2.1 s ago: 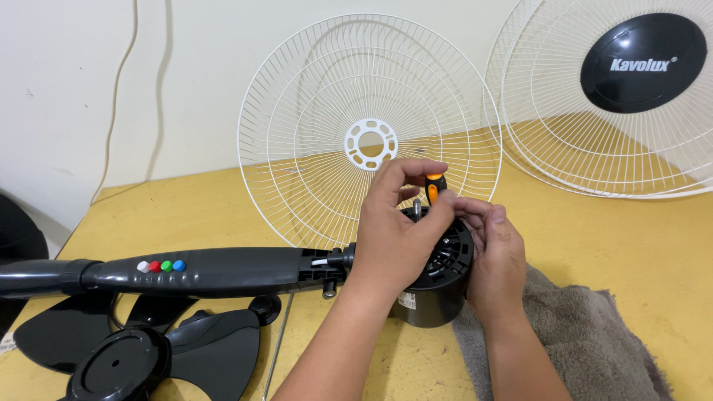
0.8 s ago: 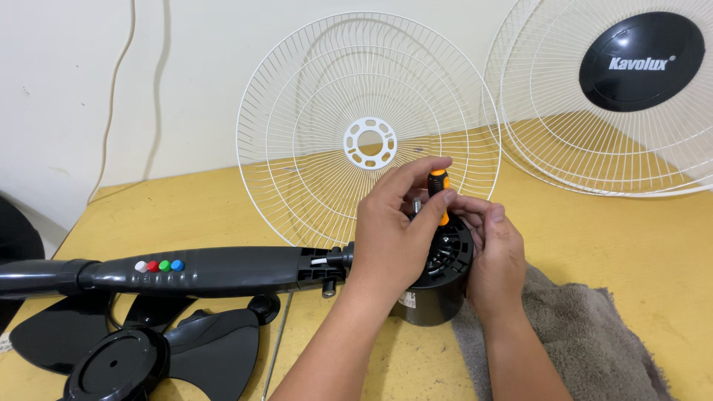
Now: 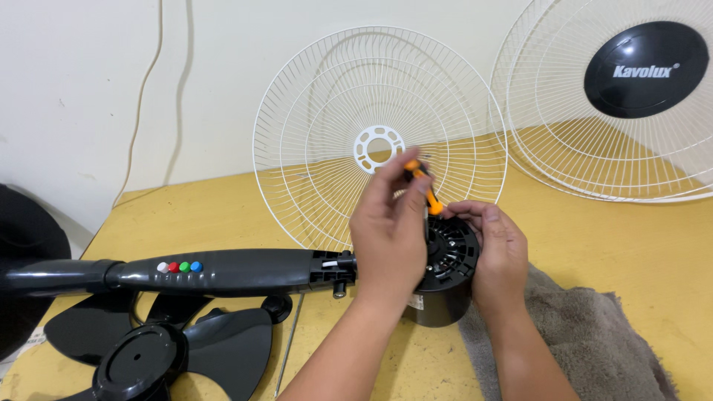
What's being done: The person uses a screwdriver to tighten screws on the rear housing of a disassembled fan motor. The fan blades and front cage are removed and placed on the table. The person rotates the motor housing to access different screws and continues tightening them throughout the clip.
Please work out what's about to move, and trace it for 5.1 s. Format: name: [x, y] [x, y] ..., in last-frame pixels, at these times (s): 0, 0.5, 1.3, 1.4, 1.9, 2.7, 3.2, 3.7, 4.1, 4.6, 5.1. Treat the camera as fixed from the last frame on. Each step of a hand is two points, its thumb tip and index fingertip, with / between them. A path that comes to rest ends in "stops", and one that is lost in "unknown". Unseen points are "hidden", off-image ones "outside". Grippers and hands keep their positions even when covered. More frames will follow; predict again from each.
orange and black screwdriver: [426, 188] [450, 199] [458, 206] [456, 202] [449, 201] [449, 205] [445, 206] [445, 206] [446, 212] [446, 218] [452, 212]
left hand: [424, 181]/[417, 149] [456, 193]/[455, 164] [472, 212]/[472, 181] [464, 213]/[470, 179] [456, 206]/[460, 174] [454, 209]/[458, 175] [450, 204]/[450, 171] [451, 207]/[450, 173] [454, 218]/[452, 185] [467, 227]/[437, 203] [468, 215]/[454, 183]

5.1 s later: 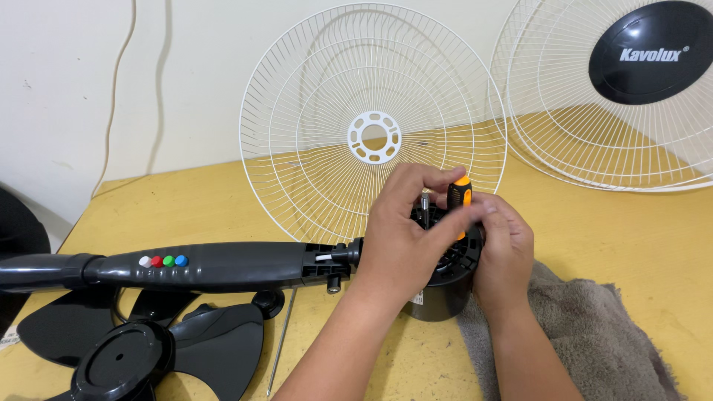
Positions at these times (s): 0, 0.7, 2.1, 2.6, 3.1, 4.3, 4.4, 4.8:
orange and black screwdriver: [459, 205] [463, 204] [436, 190] [450, 205] [452, 205] stops
left hand: [476, 209]/[461, 175] [468, 206]/[470, 171] [446, 187]/[435, 146] [464, 204]/[459, 164] [463, 205]/[460, 166] [473, 208]/[462, 178] [467, 214]/[457, 172] [467, 203]/[457, 178]

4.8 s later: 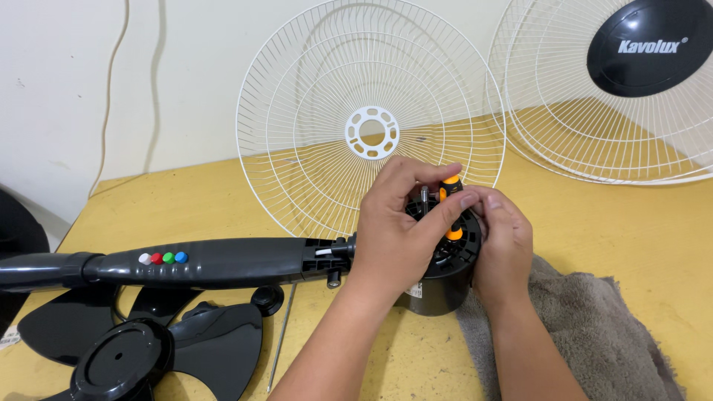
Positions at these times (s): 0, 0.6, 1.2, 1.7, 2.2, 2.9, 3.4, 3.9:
left hand: [466, 199]/[455, 174] [481, 212]/[463, 163] [474, 200]/[457, 183] [472, 195]/[463, 180] [473, 191]/[465, 175] [474, 205]/[462, 172] [473, 206]/[456, 183] [466, 200]/[469, 184]
right hand: [493, 199]/[462, 194] [458, 221]/[451, 207] [458, 226]/[451, 196] [455, 231]/[452, 204] [454, 228]/[456, 211] [456, 234]/[449, 207] [451, 233]/[448, 209] [468, 222]/[449, 196]

